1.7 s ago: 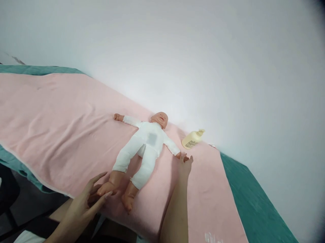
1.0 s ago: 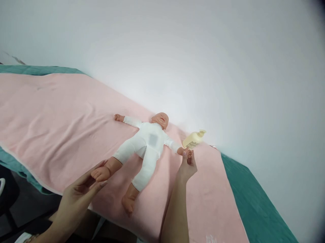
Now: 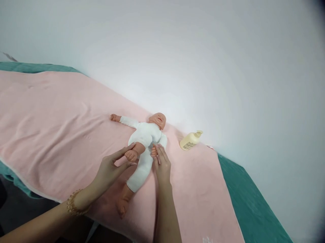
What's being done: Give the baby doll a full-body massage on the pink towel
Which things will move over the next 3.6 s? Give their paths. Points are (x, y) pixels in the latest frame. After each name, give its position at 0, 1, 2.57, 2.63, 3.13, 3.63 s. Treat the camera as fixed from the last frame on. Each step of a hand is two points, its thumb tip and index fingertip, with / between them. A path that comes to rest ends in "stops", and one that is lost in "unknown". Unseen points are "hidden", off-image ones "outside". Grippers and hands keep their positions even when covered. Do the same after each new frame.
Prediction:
left hand: (133, 159)/(133, 145) (98, 196)/(103, 177) (124, 159)/(124, 144) (125, 157)/(125, 143) (118, 162)/(118, 145) unknown
right hand: (155, 154)/(154, 145) (184, 157)/(181, 159) (152, 147)/(148, 140) (152, 147)/(147, 140) (161, 148)/(162, 141) (183, 152)/(190, 151)

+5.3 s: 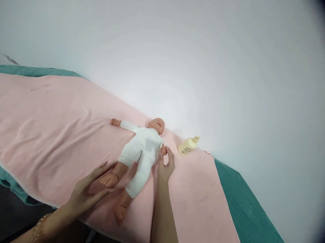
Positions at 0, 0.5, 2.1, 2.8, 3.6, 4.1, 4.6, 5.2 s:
left hand: (109, 185)/(109, 164) (127, 165)/(126, 147) (93, 198)/(100, 179) (97, 193)/(102, 175) (120, 167)/(122, 151) (122, 166)/(123, 151) (101, 182)/(107, 164) (87, 198)/(99, 179)
right hand: (163, 154)/(166, 147) (152, 155)/(148, 149) (181, 162)/(184, 162) (183, 159)/(190, 159) (153, 155)/(149, 149) (152, 156)/(149, 150) (181, 158)/(186, 154) unknown

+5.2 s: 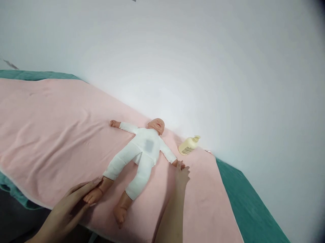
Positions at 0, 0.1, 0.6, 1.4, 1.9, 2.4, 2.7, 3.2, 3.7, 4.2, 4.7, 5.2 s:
left hand: (87, 201)/(98, 181) (88, 201)/(99, 181) (92, 199)/(102, 179) (128, 160)/(132, 148) (127, 161)/(129, 147) (100, 183)/(108, 166) (87, 196)/(101, 176) (88, 198)/(102, 181) (96, 188)/(105, 172) (121, 161)/(123, 147) (126, 158)/(127, 144) (110, 173)/(113, 157)

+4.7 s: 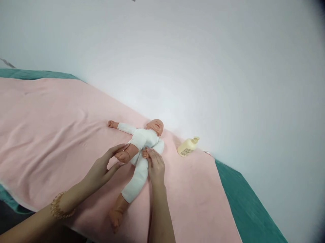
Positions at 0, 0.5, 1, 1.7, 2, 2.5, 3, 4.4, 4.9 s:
left hand: (122, 160)/(124, 146) (106, 176)/(109, 159) (86, 199)/(96, 180) (88, 200)/(96, 180) (95, 190)/(102, 171) (118, 159)/(118, 141) (118, 163)/(117, 144) (81, 211)/(90, 168) (115, 126)/(112, 125)
right hand: (151, 156)/(146, 149) (177, 158)/(184, 154) (179, 161)/(179, 165) (181, 161)/(188, 159) (169, 157)/(176, 152) (151, 156)/(150, 150) (156, 156)/(153, 149) (166, 185)/(174, 179) (121, 225)/(142, 204)

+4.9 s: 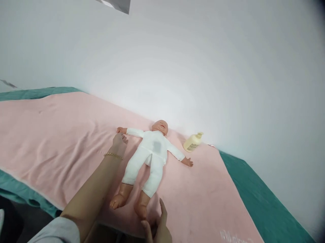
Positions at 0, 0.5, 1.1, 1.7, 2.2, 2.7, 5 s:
right hand: (147, 218)/(161, 199) (145, 210)/(160, 200) (147, 212)/(148, 208) (152, 212)/(162, 203) (155, 208)/(160, 196) (166, 184)/(169, 175) (154, 218)/(155, 210)

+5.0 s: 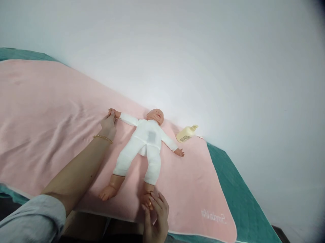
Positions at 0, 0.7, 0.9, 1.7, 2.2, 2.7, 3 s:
left hand: (114, 112)/(115, 111) (145, 127)/(147, 122) (147, 132)/(150, 128) (143, 124)/(144, 118) (116, 110)/(116, 111) (113, 113)/(113, 113) (111, 113)/(113, 114)
right hand: (147, 206)/(149, 198) (165, 168)/(168, 159) (163, 161)/(167, 152) (160, 165)/(163, 157) (155, 188)/(157, 178) (143, 206)/(145, 196) (139, 206)/(141, 198)

